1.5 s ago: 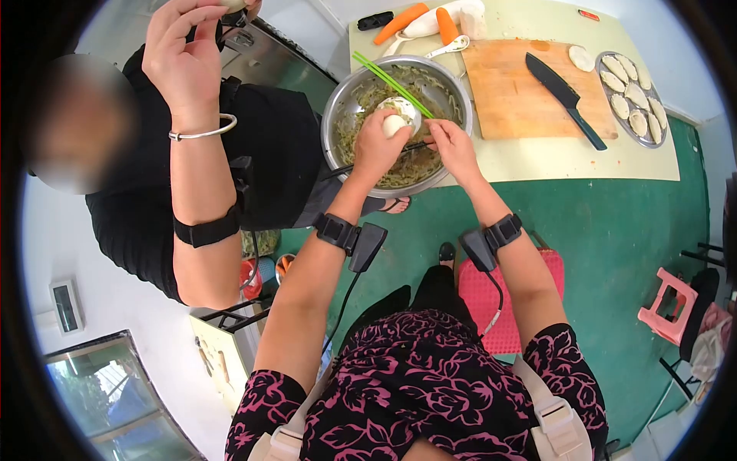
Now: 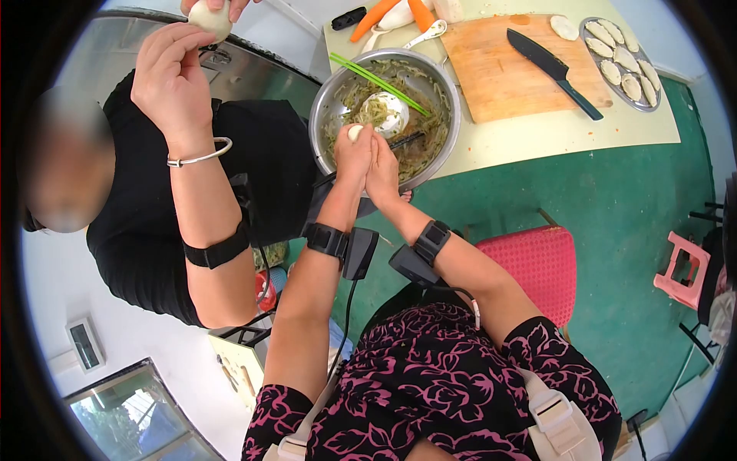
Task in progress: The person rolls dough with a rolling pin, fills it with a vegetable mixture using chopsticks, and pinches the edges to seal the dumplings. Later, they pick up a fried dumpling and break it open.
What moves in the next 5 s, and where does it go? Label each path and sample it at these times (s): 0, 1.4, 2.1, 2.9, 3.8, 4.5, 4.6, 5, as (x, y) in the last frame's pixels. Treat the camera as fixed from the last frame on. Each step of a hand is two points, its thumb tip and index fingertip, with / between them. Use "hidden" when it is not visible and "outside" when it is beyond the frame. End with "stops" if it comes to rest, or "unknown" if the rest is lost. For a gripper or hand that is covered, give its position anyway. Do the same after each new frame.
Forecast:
filled white dough dumpling: (357, 134) (368, 165) (393, 159) (396, 156) (387, 160) (383, 145) (390, 143) (382, 155)
left hand: (368, 125)/(363, 126) (357, 142)/(375, 141) (389, 133)/(408, 137) (372, 136)/(391, 140) (369, 142)/(383, 142) (341, 142)/(388, 125) (346, 143)/(380, 138) (366, 149)/(384, 141)
right hand: (373, 139)/(369, 134) (385, 166)/(375, 155) (407, 157)/(406, 154) (407, 152)/(409, 145) (399, 153)/(399, 148) (374, 165)/(384, 121) (377, 158)/(391, 123) (381, 176)/(379, 120)

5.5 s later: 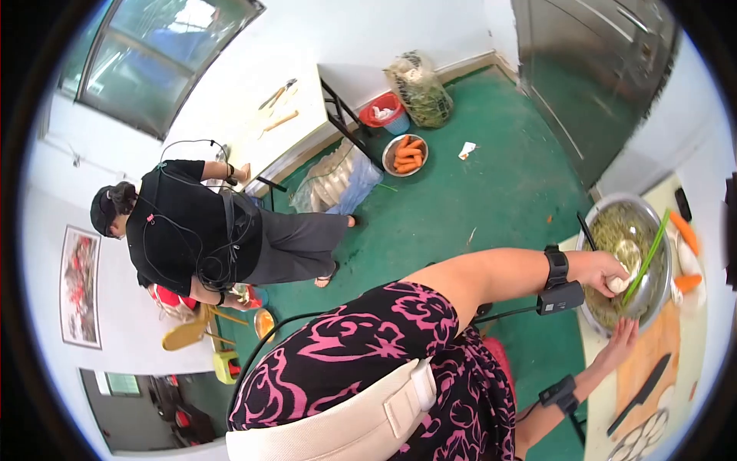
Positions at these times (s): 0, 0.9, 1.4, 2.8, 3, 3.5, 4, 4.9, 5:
filled white dough dumpling: (618, 282) (307, 191) (266, 182) (252, 146) (246, 142) (248, 142) (269, 118) (271, 112) (271, 113)
wooden rolling pin: (280, 121) (280, 121) (280, 121) (290, 125) (292, 127) (287, 145) stops
left hand: (625, 275)/(626, 276) (300, 186)/(304, 187) (260, 177)/(265, 179) (250, 143)/(250, 150) (248, 139)/(245, 142) (250, 142)/(249, 140) (268, 119)/(269, 116) (273, 115)/(269, 107) (276, 119)/(277, 111)
right hand: (631, 325)/(634, 319) (514, 165)/(519, 160) (390, 144)/(396, 142) (292, 117)/(292, 113) (293, 118)/(292, 114) (283, 123)/(283, 118) (279, 120)/(279, 116) (289, 110)/(291, 104) (291, 112)/(293, 106)

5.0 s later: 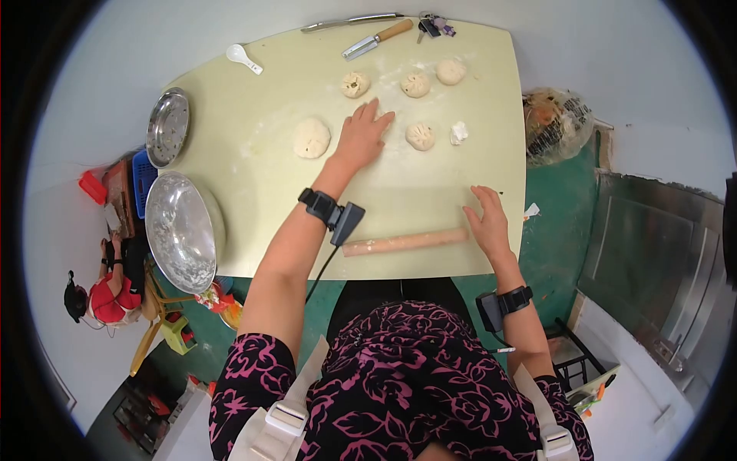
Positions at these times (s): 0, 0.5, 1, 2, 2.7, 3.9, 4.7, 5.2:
wooden rolling pin: (407, 242) (407, 242) (386, 213) hidden hidden hidden hidden hidden
steel bowl of vegetable filling: hidden hidden hidden (569, 415) (569, 415) (569, 415) (569, 410) (582, 401)
left hand: (379, 138)/(391, 113) (397, 138)/(380, 109) (337, 226)/(312, 210) (533, 296)/(531, 284) (530, 411)/(542, 405) (594, 412)/(594, 405) (593, 399)/(590, 391) (602, 389)/(603, 386)
right hand: (468, 210)/(475, 189) (466, 228)/(473, 205) (440, 209)/(438, 199) (449, 414)/(441, 414) (421, 411)/(419, 410) (546, 433)/(543, 430) (552, 429)/(547, 427) (565, 422)/(563, 419)

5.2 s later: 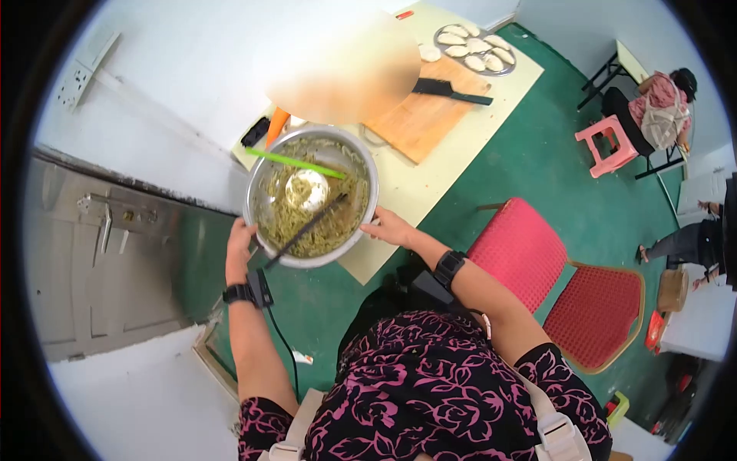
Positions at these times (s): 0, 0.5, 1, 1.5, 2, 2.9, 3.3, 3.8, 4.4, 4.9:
short white radish piece: hidden (341, 82) (341, 82) (344, 85) (372, 79) (410, 114) (412, 107) (406, 101) stops
flat round white dough piece: (428, 53) (428, 53) (428, 53) (428, 53) (427, 52) (426, 57) (426, 61) (374, 152) (405, 341) outside
left hand: (257, 225)/(254, 219) (226, 226)/(211, 236) (349, 76)/(323, 58) (346, 82)/(338, 78) (376, 74)/(354, 72) (416, 115)/(404, 120) (420, 118)/(406, 128) (385, 182)/(404, 154) (411, 392)/(389, 353) outside
right hand: (362, 227)/(365, 218) (484, 115)/(484, 99) (474, 98)/(461, 88) (473, 98)/(466, 88) (431, 50)/(426, 38) (428, 52)/(418, 48) (427, 51)/(421, 59) (389, 152)/(370, 149) (397, 335)/(379, 340) outside

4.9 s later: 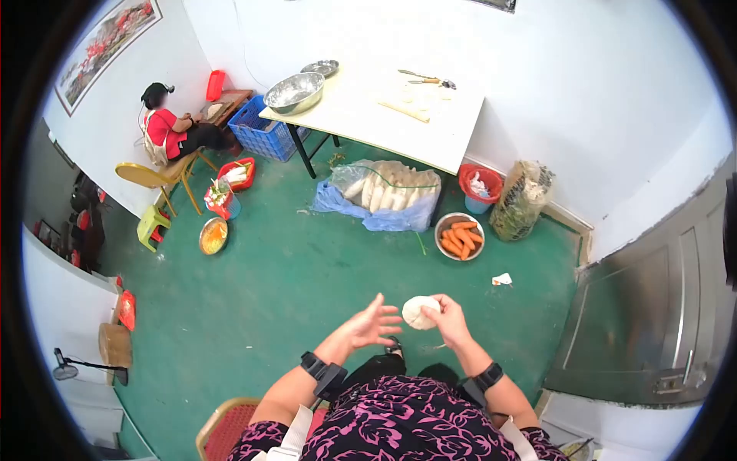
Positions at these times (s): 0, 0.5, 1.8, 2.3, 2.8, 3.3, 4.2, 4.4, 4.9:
flat round white dough piece: (420, 312) (421, 157) hidden hidden hidden hidden hidden hidden hidden
left hand: (381, 295)/(397, 310) (292, 318)/(287, 322) (276, 268)/(281, 283) (219, 333)/(226, 348) (155, 376)/(158, 392) (157, 423)/(163, 436) (141, 459)/outside outside unknown
right hand: (423, 307)/(425, 302) (426, 143)/(419, 144) (341, 113)/(342, 116) (220, 220)/(219, 220) (149, 285)/(149, 284) (134, 348)/(135, 349) (120, 395)/(121, 394) (118, 409)/(117, 410) (116, 432)/(116, 431)

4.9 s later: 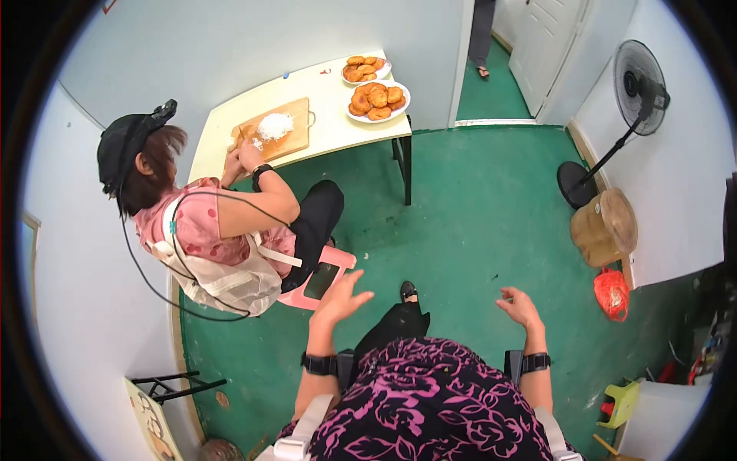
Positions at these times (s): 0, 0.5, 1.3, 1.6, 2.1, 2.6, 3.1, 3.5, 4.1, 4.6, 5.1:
small golden fried dumpling: hidden (355, 75) (355, 75) (354, 76) (350, 72) (373, 71) (377, 63) stops
left hand: (371, 295)/(359, 271) (378, 201)/(369, 188) (380, 155)/(362, 163) (381, 151)/(362, 160) (384, 151)/(366, 159) (386, 152)/(367, 160) (383, 145)/(364, 154) (384, 146)/(365, 154) (382, 145)/(364, 153) (368, 96)/(367, 102) (382, 98)/(381, 103)
right hand: (499, 303)/(504, 290) (483, 179)/(486, 171) (364, 67)/(364, 63) (362, 74)/(352, 68) (354, 70)/(349, 67) (377, 64)/(379, 72) (377, 76)/(375, 74) (380, 86)/(377, 85) (386, 74)/(386, 81) (378, 81)/(377, 91) (383, 85)/(382, 95)

